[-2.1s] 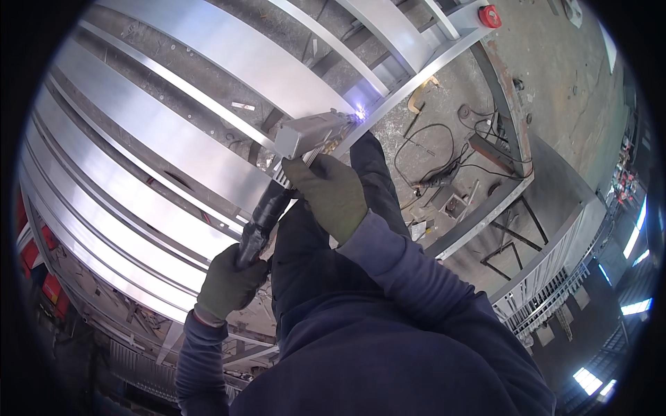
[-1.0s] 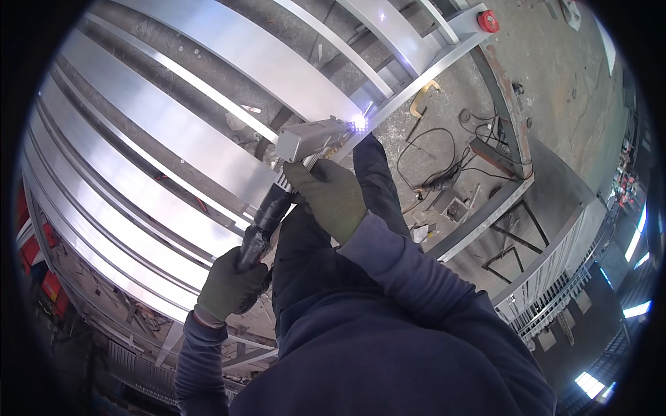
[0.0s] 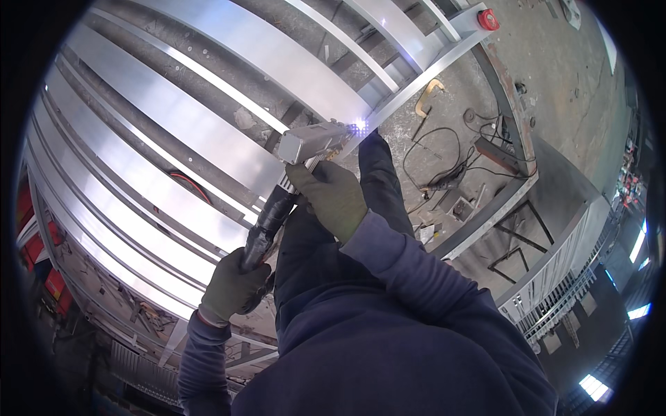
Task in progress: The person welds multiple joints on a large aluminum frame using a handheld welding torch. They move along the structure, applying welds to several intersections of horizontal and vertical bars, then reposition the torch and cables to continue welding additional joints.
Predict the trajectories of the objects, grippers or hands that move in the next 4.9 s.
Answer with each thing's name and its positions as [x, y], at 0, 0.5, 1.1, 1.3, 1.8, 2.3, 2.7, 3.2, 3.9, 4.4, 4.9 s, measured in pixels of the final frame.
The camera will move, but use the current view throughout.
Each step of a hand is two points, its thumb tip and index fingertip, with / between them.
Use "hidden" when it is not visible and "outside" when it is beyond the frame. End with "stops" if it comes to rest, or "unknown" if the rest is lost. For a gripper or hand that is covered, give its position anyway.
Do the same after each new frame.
silver handheld welding torch: [299, 157] [296, 160] [290, 167] [278, 176] [274, 177] [269, 190] [267, 180] [269, 178] [269, 177] [264, 186] [261, 197]
black welding cable with orange hose: [260, 295] [258, 301] [252, 309] [251, 315] [255, 323] [248, 319] [234, 304] [229, 299] [227, 299] [226, 303] [228, 311]
left hand: [267, 267]/[260, 266] [265, 271]/[258, 269] [262, 276]/[254, 275] [258, 283]/[250, 281] [260, 285]/[254, 282] [254, 285]/[249, 286] [248, 271]/[244, 266] [247, 264]/[244, 256] [245, 265]/[242, 258] [242, 271]/[238, 263] [243, 279]/[240, 273]
right hand: [290, 168]/[296, 181] [288, 172]/[292, 186] [281, 181]/[287, 193] [268, 197]/[276, 198] [266, 194]/[272, 205] [261, 205]/[269, 212] [256, 197]/[268, 204] [254, 194]/[267, 202] [256, 192]/[266, 200] [249, 204]/[263, 208] [247, 216]/[259, 218]

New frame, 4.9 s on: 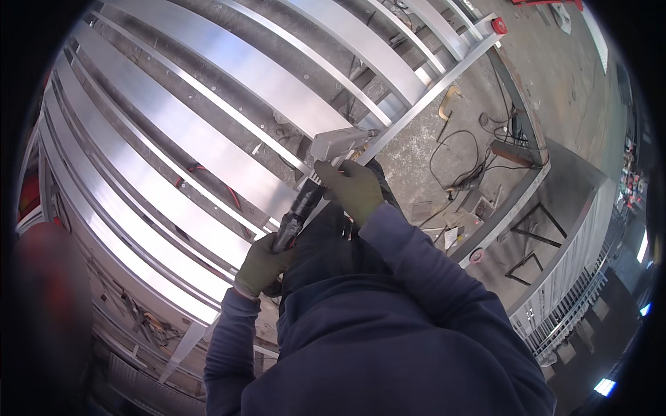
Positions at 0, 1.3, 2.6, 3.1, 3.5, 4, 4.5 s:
silver handheld welding torch: [328, 155] [332, 152] [326, 157] [323, 162] [319, 167] [314, 171] [310, 176]
black welding cable with orange hose: [272, 290] [268, 302] [262, 310] [261, 313] [259, 316] [256, 318] [253, 321]
left hand: [295, 250]/[289, 247] [298, 257]/[288, 254] [290, 266]/[280, 263] [288, 270]/[278, 267] [286, 274]/[277, 270] [281, 278]/[271, 275] [278, 282]/[268, 278]
right hand: [319, 165]/[323, 177] [323, 162]/[324, 176] [315, 168]/[317, 182] [311, 174]/[316, 188] [307, 178]/[312, 192] [305, 183]/[308, 194] [300, 187]/[304, 199]

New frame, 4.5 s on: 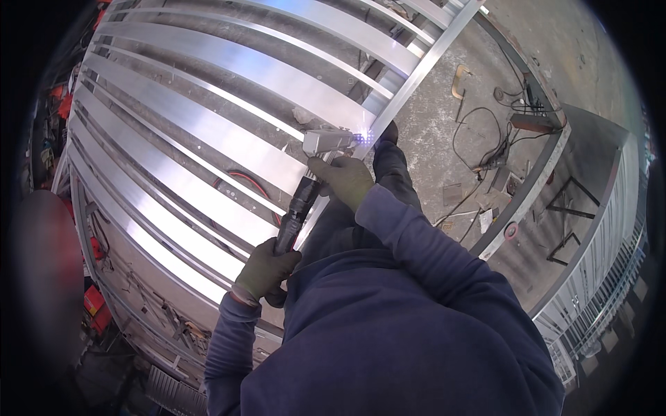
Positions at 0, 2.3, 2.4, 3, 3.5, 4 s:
silver handheld welding torch: [321, 152] [302, 188] stops
left hand: [298, 256]/[290, 255] [286, 272]/[282, 268] [285, 270]/[282, 265] [284, 264]/[280, 261] stops
right hand: [311, 161]/[319, 176] [290, 201]/[301, 207] [291, 199]/[302, 206] [291, 194]/[303, 204] stops

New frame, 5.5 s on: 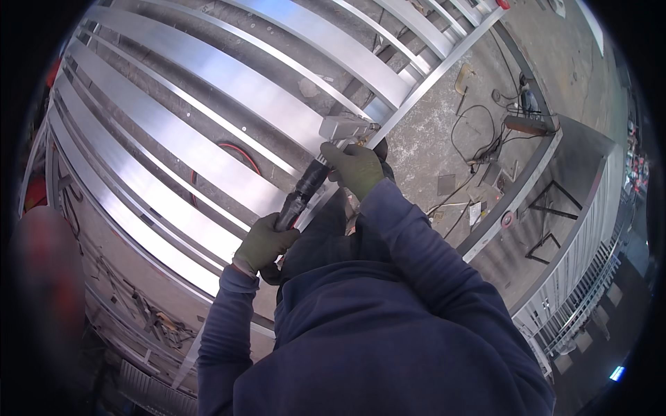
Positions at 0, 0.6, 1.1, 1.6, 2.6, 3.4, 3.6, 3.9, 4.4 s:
silver handheld welding torch: [335, 137] [337, 137] [333, 140] [322, 152] [317, 160] [324, 156] [325, 155] [325, 157] [322, 160]
black welding cable with orange hose: [270, 275] [269, 275] [267, 277] [265, 287] [269, 300] [271, 306] [272, 307] stops
left hand: [297, 233]/[290, 232] [297, 233]/[290, 233] [295, 236]/[288, 235] [287, 250]/[280, 247] [291, 259]/[285, 257] [302, 259]/[293, 259] [302, 259]/[292, 261] [301, 261]/[291, 263] [299, 265]/[290, 266]
right hand: [324, 147]/[329, 162] [325, 147]/[328, 160] [321, 150]/[326, 165] [310, 164]/[316, 175] [308, 171]/[314, 184] [315, 166]/[320, 179] [315, 164]/[319, 178] [315, 166]/[318, 180] [313, 170]/[316, 184]

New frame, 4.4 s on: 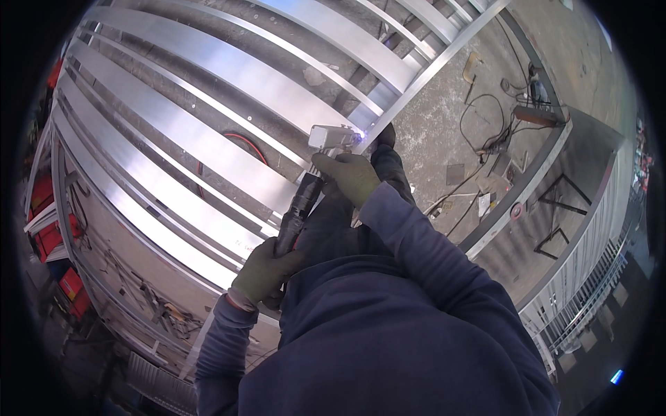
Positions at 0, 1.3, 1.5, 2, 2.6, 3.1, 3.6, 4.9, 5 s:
silver handheld welding torch: [325, 147] [315, 160] [313, 162] [311, 168] [307, 174] [289, 194] [277, 228] [282, 200] [282, 199]
black welding cable with orange hose: [273, 302] [268, 314] [267, 316] [266, 323] [267, 329] [268, 341] hidden [259, 316] [258, 315]
left hand: [301, 254]/[293, 255] [295, 266]/[283, 270] [293, 268]/[281, 272] [291, 275]/[280, 279] [289, 280]/[278, 285] [281, 302]/[273, 302] [292, 321]/[289, 320] [264, 288]/[261, 285] [262, 287]/[260, 283]
right hand: [315, 157]/[319, 171] [305, 172]/[313, 185] [304, 174]/[311, 187] [301, 180]/[307, 191] [298, 185]/[304, 197] [280, 211]/[288, 216] [269, 248]/[282, 249] [269, 213]/[280, 223] [269, 212]/[280, 222]

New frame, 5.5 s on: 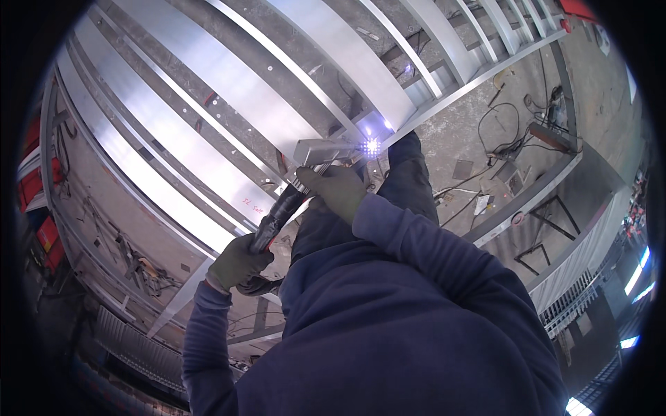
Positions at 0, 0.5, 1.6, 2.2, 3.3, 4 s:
silver handheld welding torch: [313, 159] [309, 166] [444, 146] [578, 174] [629, 114] hidden
black welding cable with orange hose: [259, 286] [257, 291] [348, 321] [476, 308] [568, 171] [513, 105]
left hand: [271, 257]/[267, 250] [269, 262]/[263, 259] [389, 279]/[373, 257] [541, 258]/[530, 241] [561, 146]/[540, 135] [459, 128]/[466, 113]
right hand: [299, 171]/[307, 187] [294, 179]/[302, 193] [454, 174]/[431, 158] [564, 166]/[553, 144] unknown

